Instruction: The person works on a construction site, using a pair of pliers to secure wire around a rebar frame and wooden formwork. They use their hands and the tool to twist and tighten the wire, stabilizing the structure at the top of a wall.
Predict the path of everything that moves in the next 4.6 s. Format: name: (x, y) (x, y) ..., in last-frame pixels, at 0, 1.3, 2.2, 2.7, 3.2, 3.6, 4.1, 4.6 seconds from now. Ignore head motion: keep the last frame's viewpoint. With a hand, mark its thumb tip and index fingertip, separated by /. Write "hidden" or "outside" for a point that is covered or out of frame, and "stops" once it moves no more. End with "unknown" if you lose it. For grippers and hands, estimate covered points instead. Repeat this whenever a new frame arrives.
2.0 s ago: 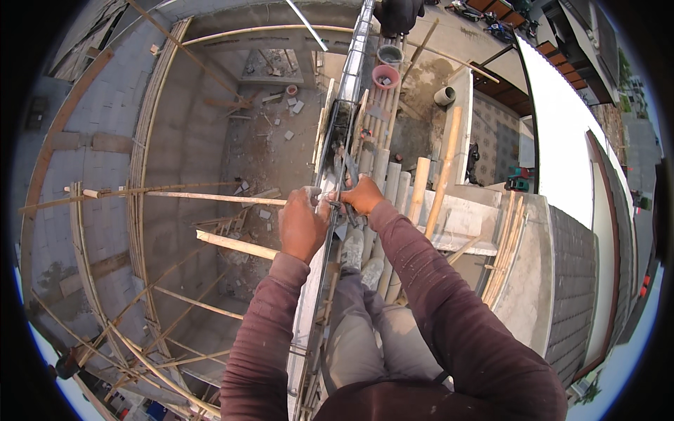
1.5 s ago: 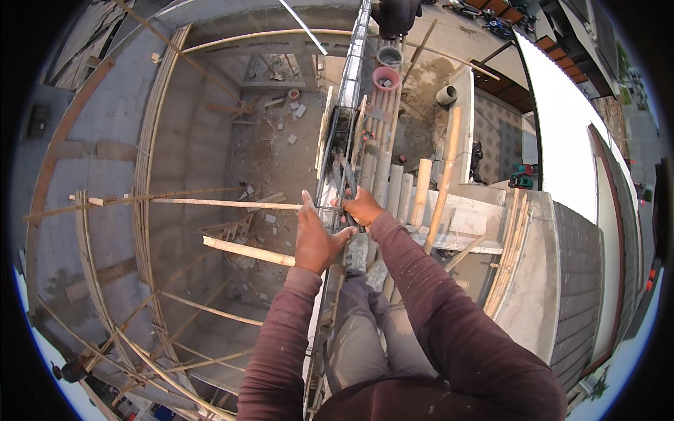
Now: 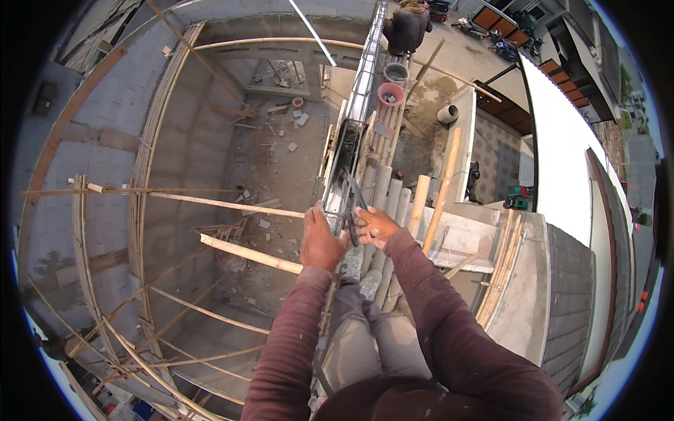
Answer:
dark metal pliers: (352, 204) (347, 188) (346, 179) (342, 190) (351, 175) (381, 161) (378, 164) (375, 168)
left hand: (345, 233)/(319, 203) (345, 238)/(318, 208) (345, 237)/(318, 205) (344, 239)/(315, 204) (328, 201)/(315, 187) (358, 151)/(370, 157) (347, 136)/(370, 138) (367, 147)/(372, 153)
right hand: (356, 210)/(355, 212) (352, 182)/(329, 187) (354, 172)/(332, 177) (337, 182)/(335, 188) (345, 173)/(342, 176) (369, 153)/(368, 157) (361, 160)/(376, 160) (372, 162)/(395, 169)

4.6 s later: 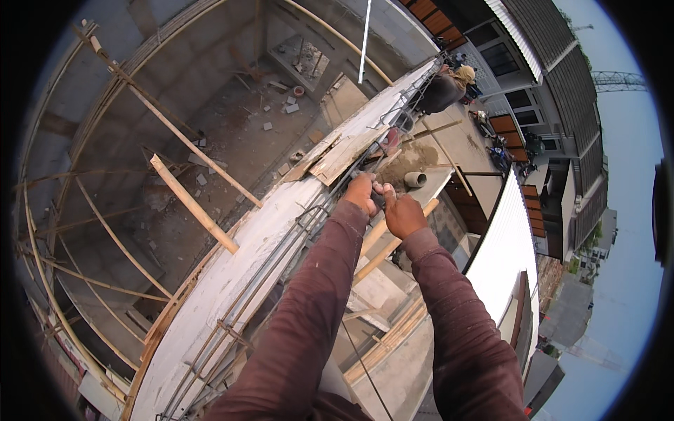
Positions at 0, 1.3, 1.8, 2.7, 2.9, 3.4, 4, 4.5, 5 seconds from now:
dark metal pliers: (377, 196) (378, 196) (372, 189) (361, 178) (365, 178) (373, 178) (383, 183) hidden hidden
left hand: (372, 174)/(372, 181) (370, 171)/(371, 181) (356, 167)/(370, 170) (361, 162)/(368, 168) (372, 167)/(383, 172) (365, 161)/(378, 174) (372, 163)/(388, 175) (363, 179)/(364, 187) (330, 247)/(306, 212)
right hand: (381, 190)/(390, 206) (375, 190)/(384, 204) (373, 192)/(371, 185) (374, 195)/(379, 181) (376, 197)/(378, 181) (381, 189)/(392, 187) (378, 192)/(391, 189) (376, 187)/(381, 188) (365, 185)/(367, 180)

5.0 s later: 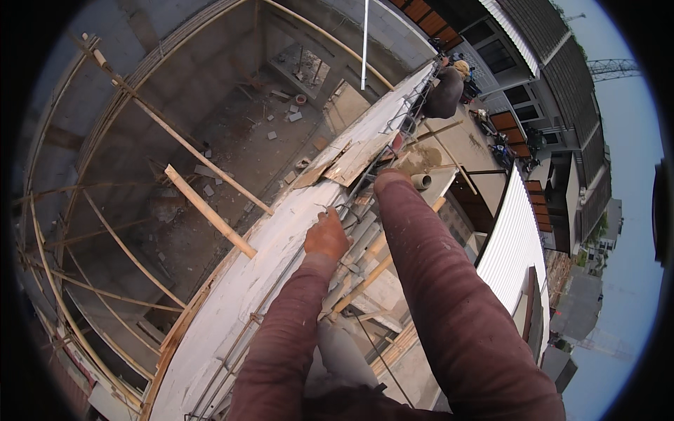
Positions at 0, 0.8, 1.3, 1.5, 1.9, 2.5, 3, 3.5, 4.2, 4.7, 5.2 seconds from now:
dark metal pliers: hidden hidden hidden hidden (391, 180) (389, 193) (386, 183) (390, 174) (363, 183) (364, 189) (378, 196)
left hand: (359, 244)/(337, 211) (355, 244)/(336, 211) (355, 242)/(335, 213) (357, 242)/(336, 213) (360, 237)/(337, 208) (400, 183)/(390, 178) (402, 176)/(389, 184) (402, 186)/(387, 182) (358, 192)/(368, 175) (362, 198)/(375, 174) (363, 222)/(363, 218)
right hand: (388, 188)/(390, 183) (382, 192)/(381, 190) (378, 185)/(380, 183) (380, 188)/(384, 187) (384, 175)/(391, 187) (422, 185)/(427, 177) (403, 249)/(399, 248) (375, 272)/(372, 271) (372, 218)/(376, 214) (370, 188)/(373, 179) (374, 192)/(380, 184)

